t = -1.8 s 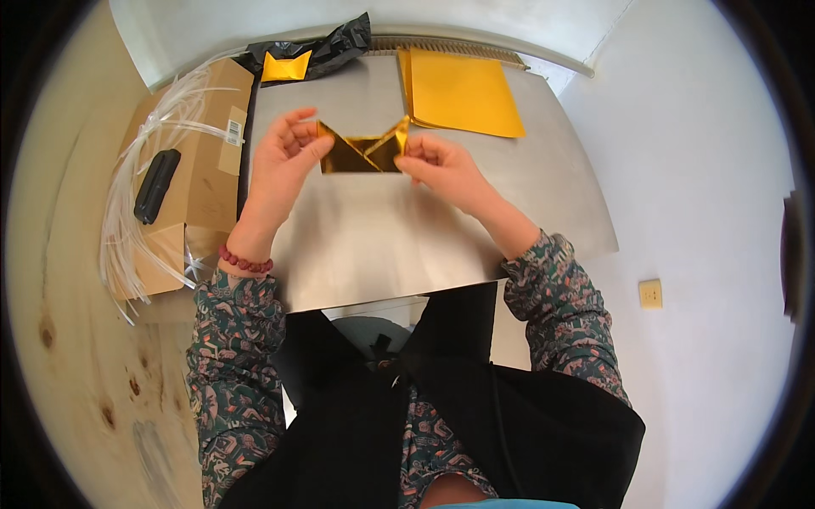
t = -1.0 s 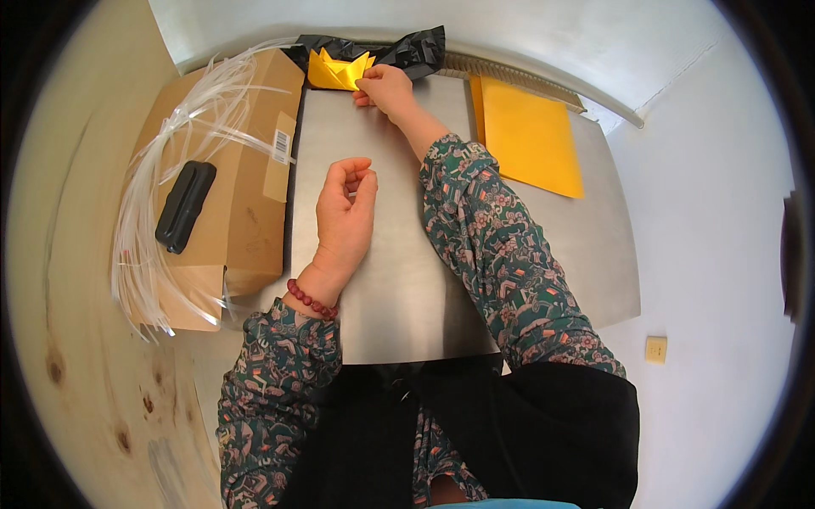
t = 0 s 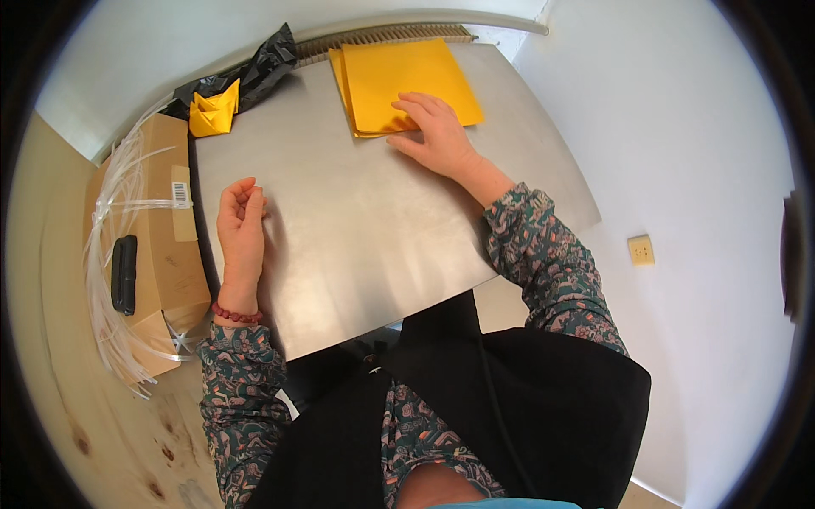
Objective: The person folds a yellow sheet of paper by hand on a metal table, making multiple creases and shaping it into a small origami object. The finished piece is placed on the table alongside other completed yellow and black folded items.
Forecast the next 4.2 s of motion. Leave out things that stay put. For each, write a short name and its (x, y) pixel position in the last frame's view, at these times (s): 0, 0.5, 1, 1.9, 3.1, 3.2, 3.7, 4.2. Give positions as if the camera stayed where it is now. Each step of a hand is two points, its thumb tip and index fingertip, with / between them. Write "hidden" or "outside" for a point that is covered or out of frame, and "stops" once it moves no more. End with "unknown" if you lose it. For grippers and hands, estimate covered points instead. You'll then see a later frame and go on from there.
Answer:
gold foil paper sheet: (407, 84) (405, 86) (405, 85) (397, 83) (356, 239) (361, 240) (370, 252) (369, 226)
left hand: (257, 191)/(255, 179) (252, 193)/(251, 183) (259, 193)/(257, 183) (258, 184)/(257, 176) (335, 325)/(328, 274) (343, 329)/(333, 281) (305, 249)/(274, 218) (313, 264)/(287, 216)
right hand: (390, 138)/(393, 105) (393, 124)/(399, 118) (406, 109)/(410, 109) (406, 112)/(403, 103) (390, 271)/(369, 233) (386, 308)/(352, 268) (390, 317)/(364, 291) (393, 264)/(396, 257)

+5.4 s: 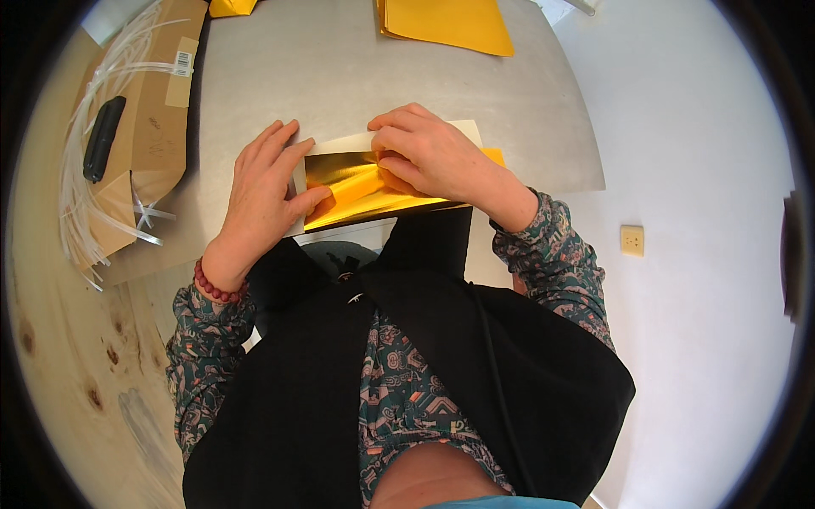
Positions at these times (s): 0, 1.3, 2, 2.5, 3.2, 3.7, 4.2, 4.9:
gold foil paper sheet: (395, 182) (392, 168) (395, 165) (389, 161) (361, 147) (358, 128) (366, 124) (381, 128)
left hand: (315, 189)/(304, 139) (293, 141)/(293, 111) (290, 136)/(294, 127) (287, 132)/(292, 127) (248, 122)/(251, 111) (201, 125)/(207, 114) (199, 128)/(206, 117) (237, 117)/(244, 118)
right hand: (386, 158)/(385, 151) (385, 136)/(384, 126) (392, 132)/(389, 123) unknown

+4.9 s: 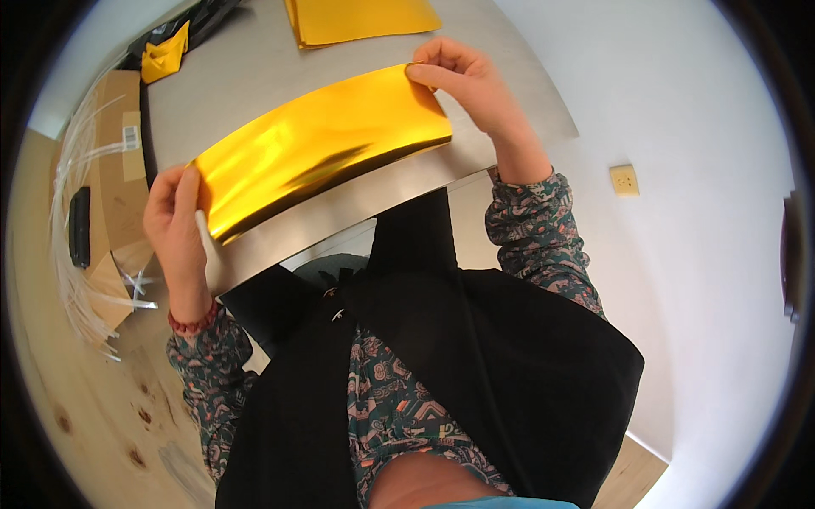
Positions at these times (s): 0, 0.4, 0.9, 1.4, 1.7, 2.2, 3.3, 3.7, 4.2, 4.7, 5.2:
gold foil paper sheet: (318, 140) (345, 130) (353, 128) (356, 129) (346, 124) (351, 120) (343, 135) (337, 134) (323, 123) (327, 121) (336, 144)
left hand: (188, 173)/(195, 171) (248, 139)/(242, 146) (272, 141)/(296, 115) (308, 165)/(299, 121) (304, 170)/(298, 120) (302, 168)/(296, 120) (297, 168)/(295, 122) (368, 194)/(368, 155) (282, 213)/(279, 179) (266, 182)/(259, 147) (292, 225)/(276, 168)
right hand: (411, 72)/(411, 72) (412, 78)/(416, 81) (419, 82)/(418, 76) (416, 85)/(418, 73) (423, 45)/(424, 23) (327, 226)/(322, 157) (373, 128)/(354, 94) (366, 126)/(347, 94) (352, 111)/(334, 84) (355, 115)/(337, 86) (393, 171)/(366, 124)

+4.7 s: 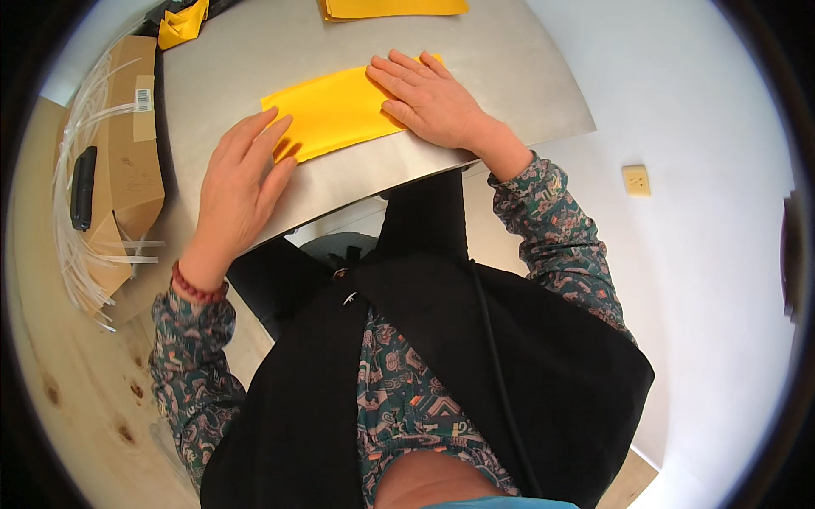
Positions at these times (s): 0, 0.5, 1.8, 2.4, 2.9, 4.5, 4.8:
gold foil paper sheet: (357, 106) (364, 132) (369, 125) (351, 122) (353, 122) (357, 108) (348, 109)
left hand: (283, 164)/(280, 126) (305, 212)/(295, 150) (287, 160)/(294, 136) (300, 190)/(296, 156) (299, 200)/(293, 163) (282, 208)/(285, 168) (321, 228)/(316, 177)
right hand: (388, 102)/(372, 68) (420, 169)/(399, 115) (376, 129)/(362, 103) (362, 201)/(348, 165) (360, 202)/(351, 168) (345, 133)/(359, 132) (343, 130)/(357, 127)

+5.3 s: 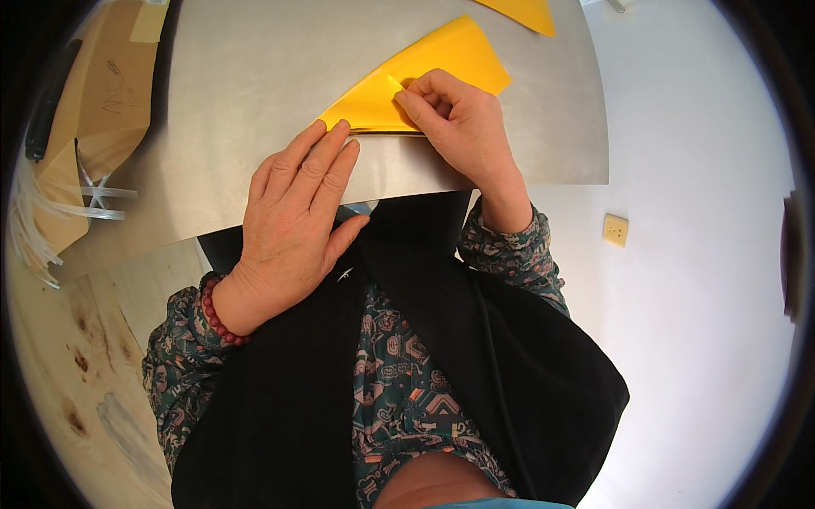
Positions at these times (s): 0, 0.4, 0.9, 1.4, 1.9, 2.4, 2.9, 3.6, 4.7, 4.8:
gold foil paper sheet: (418, 83) (413, 84) (414, 82) (416, 84) (418, 87) (430, 84) (438, 79) (433, 82) (374, 107) (372, 106)
left hand: (346, 218)/(351, 146) (342, 227)/(350, 152) (341, 224)/(348, 149) (341, 219)/(347, 139) (336, 199)/(342, 129) (352, 187)/(367, 126) (338, 184)/(346, 125) (336, 190)/(346, 135) (310, 166)/(315, 135) (305, 167)/(305, 135)
right hand: (400, 98)/(410, 100) (399, 98)/(410, 103) (395, 98)/(408, 101) (391, 97)/(406, 102) (334, 183)/(332, 134) (394, 176)/(399, 128) (387, 171)/(399, 123) (392, 136)/(398, 125) (401, 123)/(408, 106) (402, 121)/(405, 107)

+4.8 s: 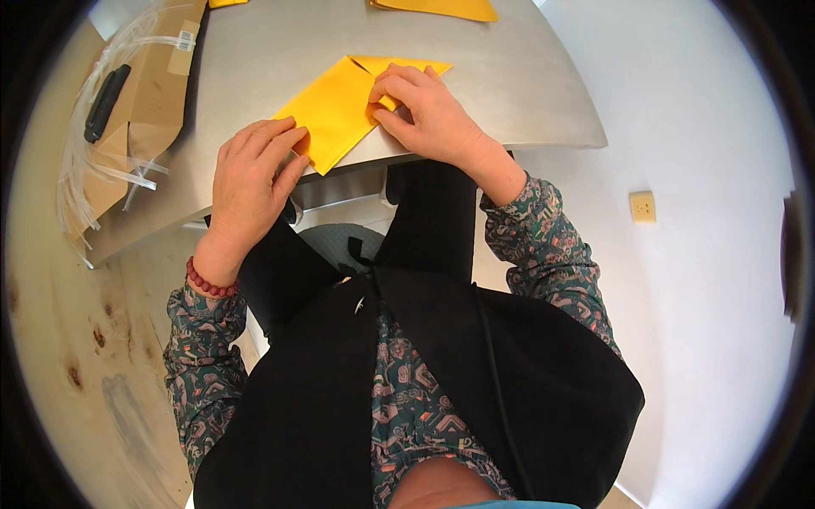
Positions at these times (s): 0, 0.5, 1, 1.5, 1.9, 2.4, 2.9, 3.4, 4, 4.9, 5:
left hand: (302, 156)/(298, 129) (321, 157)/(302, 132) (317, 164)/(299, 131) (292, 163)/(289, 126) (287, 161)/(281, 115) (288, 166)/(282, 130) (354, 203)/(349, 134) (354, 204)/(350, 130) (351, 207)/(353, 134) (344, 197)/(337, 124) (343, 196)/(333, 125)
right hand: (379, 114)/(378, 102) (375, 120)/(375, 106) (358, 170)/(363, 122) (359, 128)/(371, 120) (362, 118)/(375, 120) (356, 115)/(372, 113) (357, 116)/(374, 114) (361, 115)/(378, 114) (362, 116)/(381, 114) (359, 117)/(368, 106) (361, 118)/(367, 104)

